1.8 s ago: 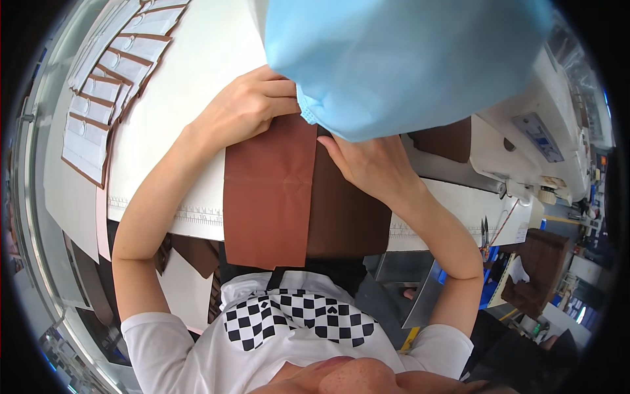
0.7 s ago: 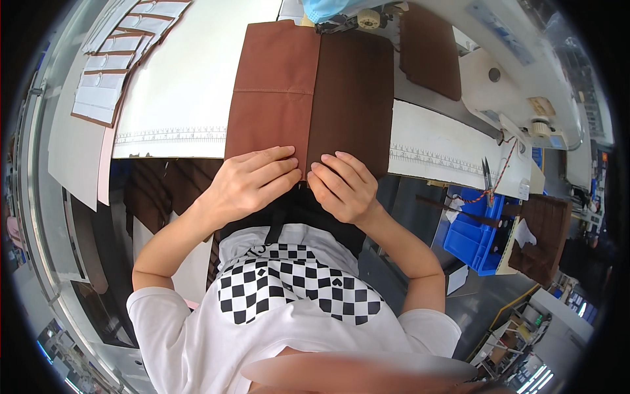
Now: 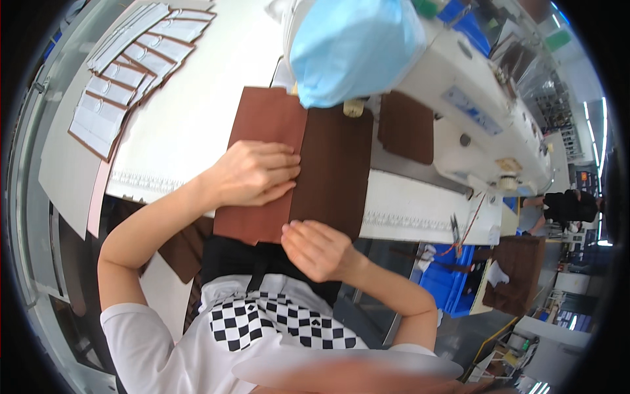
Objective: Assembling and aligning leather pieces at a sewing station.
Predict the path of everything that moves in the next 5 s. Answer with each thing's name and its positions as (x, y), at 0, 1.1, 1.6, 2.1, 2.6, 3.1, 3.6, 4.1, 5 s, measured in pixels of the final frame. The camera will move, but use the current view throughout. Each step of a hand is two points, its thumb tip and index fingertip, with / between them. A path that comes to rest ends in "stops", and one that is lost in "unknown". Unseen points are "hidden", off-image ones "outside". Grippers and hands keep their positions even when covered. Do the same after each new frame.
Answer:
reddish-brown leather panel: (264, 158) (266, 109) (262, 94) (261, 71) (265, 59) (245, 94) (215, 45) (162, 166) hidden
dark brown fabric panel: (333, 169) (308, 167) (306, 149) (319, 135) (331, 122) (342, 110) (264, 24) (235, 156) (142, 244)
dark brown fabric panel: (406, 126) (406, 126) (406, 126) (406, 126) (406, 126) (406, 126) (396, 133) (347, 160) (332, 157)
left hand: (285, 182)/(290, 170) (285, 140)/(284, 131) (271, 161)/(284, 153) (274, 131)/(291, 126) (278, 111)/(288, 106) (266, 65)/(271, 61) (212, 18)/(211, 21) (142, 159)/(150, 143) (130, 240)/(122, 241)
right hand: (292, 246)/(288, 239) (307, 185)/(301, 177) (304, 162)/(302, 158) (313, 137)/(305, 123) (298, 190)/(297, 176) (413, 212)/(411, 209) (401, 132)/(405, 130) (246, 193)/(249, 162) (294, 205)/(276, 199)

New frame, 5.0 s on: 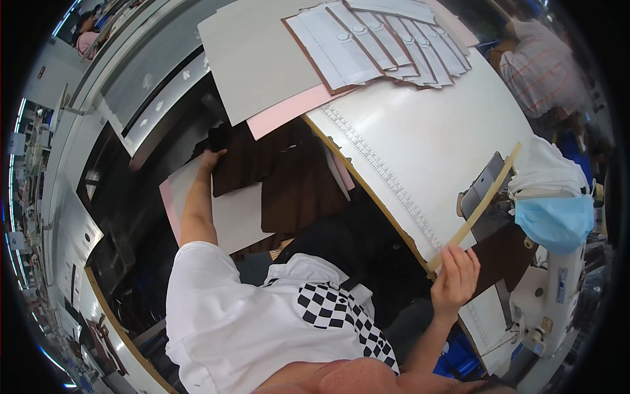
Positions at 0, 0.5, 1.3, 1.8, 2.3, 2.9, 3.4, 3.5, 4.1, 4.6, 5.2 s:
dark brown fabric panel: (239, 161) (270, 161) (270, 161) (270, 161) hidden hidden hidden hidden hidden hidden hidden
reddish-brown leather panel: (330, 47) (330, 47) (318, 43) (345, 26) (415, 179) (432, 220) (433, 220) (434, 221) (433, 218) (442, 214) (446, 215)
dark brown fabric panel: (497, 258) (473, 252) (471, 254) (472, 254) (472, 257) (473, 263) (474, 264) (474, 264) (472, 263) (481, 260) (485, 264)
left hand: (232, 149)/(222, 142) (282, 61)/(285, 47) (324, 41)/(330, 21) (350, 11)/(341, 4) (458, 181)/(466, 160) (476, 192)/(483, 197) (466, 187)/(479, 200) (468, 188)/(482, 201) (469, 187)/(483, 201) (409, 266)/(433, 259) (406, 272)/(419, 271)
right hand: (446, 263)/(443, 252) (444, 259)/(460, 240) (455, 241)/(471, 221) (455, 248)/(471, 228) (462, 236)/(478, 216) (462, 237)/(481, 218) (463, 237)/(482, 218) (463, 237)/(482, 218) (466, 235)/(482, 217) (408, 280)/(424, 268) (416, 281)/(420, 281)

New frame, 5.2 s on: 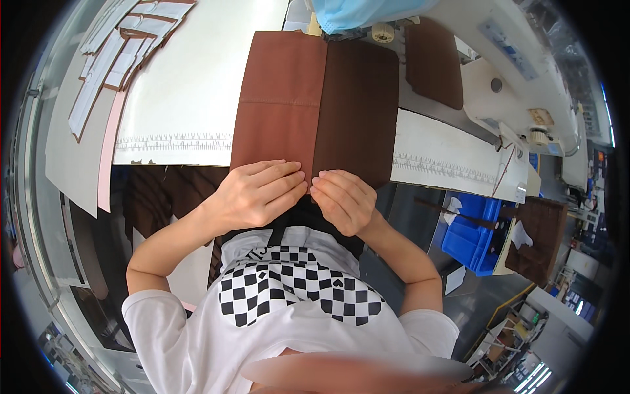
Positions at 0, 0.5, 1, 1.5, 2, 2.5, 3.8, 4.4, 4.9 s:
reddish-brown leather panel: (281, 103) (281, 108) (278, 80) (276, 58) (282, 42) (277, 24) hidden (184, 16) (183, 187)
dark brown fabric panel: (358, 110) (357, 113) (359, 97) (349, 96) (361, 85) hidden (367, 48) outside (186, 154)
dark brown fabric panel: (434, 64) (434, 64) (434, 64) (434, 64) (434, 64) (434, 64) (422, 75) (414, 87) (394, 98)
left hand: (289, 194)/(299, 182) (307, 123)/(315, 109) (309, 98)/(319, 83) (301, 89)/(309, 76) (294, 113)/(306, 99) (295, 90)/(307, 81) (272, 18)/(274, 1) (167, 7)/(170, 4) (124, 188)/(165, 161)
right hand: (315, 190)/(316, 187) (316, 199)/(312, 190) (321, 169)/(317, 159) (329, 139)/(324, 128) (330, 116)/(324, 108) (329, 88)/(329, 85) (424, 69)/(429, 71) (419, 86)/(421, 83) (212, 206)/(199, 194)

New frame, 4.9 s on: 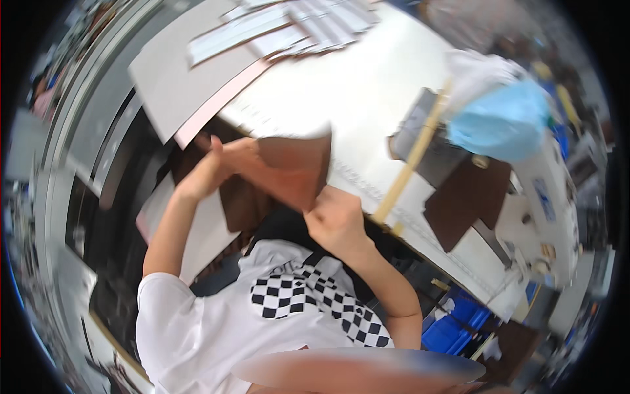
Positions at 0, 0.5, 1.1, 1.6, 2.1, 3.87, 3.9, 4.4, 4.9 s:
dark brown fabric panel: (298, 156) (206, 199) (199, 175) (199, 175) hidden hidden hidden hidden hidden
reddish-brown leather panel: (236, 34) (236, 34) (236, 34) (238, 33) (337, 98) (375, 172) (376, 173) (383, 165) (382, 165)
dark brown fabric panel: (461, 202) (461, 202) (461, 202) (431, 201) (426, 207) (426, 207) (426, 209) (432, 198) (433, 200)
left hand: (221, 141)/(260, 145) (208, 196)/(205, 190) (214, 193)/(199, 182) (244, 44)/(248, 30) (323, 66)/(325, 37) (401, 132)/(419, 140) (400, 133)/(418, 140) (367, 230)/(394, 212) (359, 231)/(369, 227)
right hand: (296, 208)/(293, 193) (286, 241)/(273, 232) (409, 218)/(407, 206) (404, 216)/(412, 196) (414, 186)/(424, 162) (416, 177)/(428, 155) (416, 177)/(428, 155) (370, 241)/(383, 223) (372, 241)/(376, 240)

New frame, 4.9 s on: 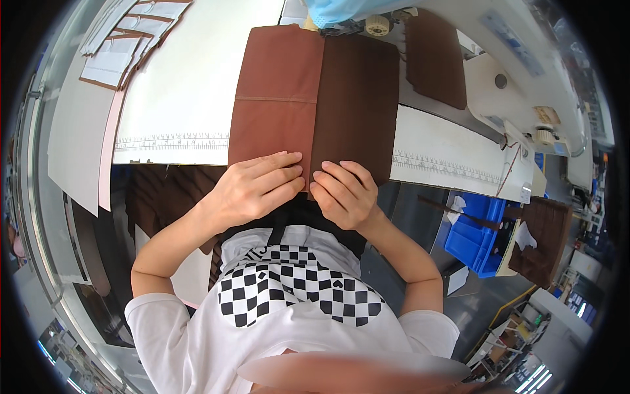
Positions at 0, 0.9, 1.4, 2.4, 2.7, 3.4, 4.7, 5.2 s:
reddish-brown leather panel: (277, 100) (274, 103) (275, 70) (278, 29) (273, 17) outside (203, 2) (159, 229)
dark brown fabric panel: (358, 106) (357, 107) (358, 93) (361, 76) (331, 65) hidden outside (197, 163)
dark brown fabric panel: (435, 59) (435, 59) (435, 59) (435, 59) (435, 59) hidden (419, 82) (404, 96)
left hand: (290, 187)/(296, 178) (303, 111)/(312, 96) (305, 90)/(315, 76) (288, 111)/(303, 97) (287, 92)/(304, 83) (288, 55)/(299, 50) outside (116, 185)/(166, 173)
right hand: (314, 188)/(318, 185) (316, 193)/(314, 188) (321, 166)/(320, 159) (328, 110)/(326, 104) (326, 91)/(325, 87) (342, 72)/(338, 58) (408, 100)/(416, 98) (205, 215)/(190, 206)

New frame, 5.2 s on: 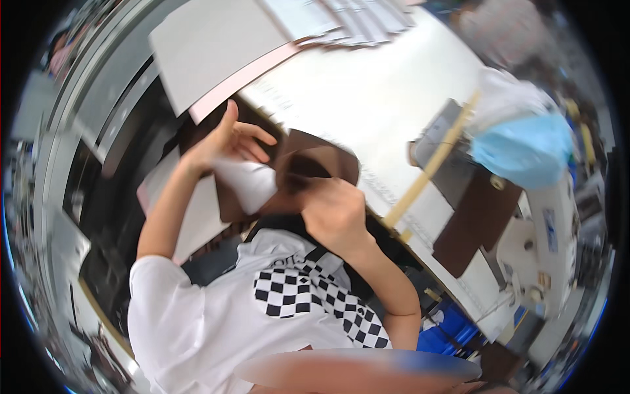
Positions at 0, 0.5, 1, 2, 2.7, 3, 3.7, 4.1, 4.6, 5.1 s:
dark brown fabric panel: (317, 163) (211, 185) (209, 155) hidden hidden hidden hidden hidden hidden hidden
reddish-brown leather panel: hidden hidden hidden outside (411, 123) (386, 127) (426, 176) (418, 179) (425, 173) (416, 174)
dark brown fabric panel: (472, 222) (472, 222) (472, 222) (468, 229) (431, 220) stops
left hand: (231, 115)/(269, 143) (202, 184)/(202, 174) (231, 175)/(222, 157) outside (374, 104)/(402, 71) (402, 102)/(413, 88) (434, 144)/(445, 144) (420, 143)/(432, 151) (425, 139)/(438, 146) (421, 137)/(439, 148)
right hand: (296, 206)/(292, 190) (265, 237)/(251, 232) (376, 314)/(373, 324) (464, 221)/(468, 213) (416, 213)/(430, 201) (429, 198)/(447, 175) (427, 182)/(445, 161) stops

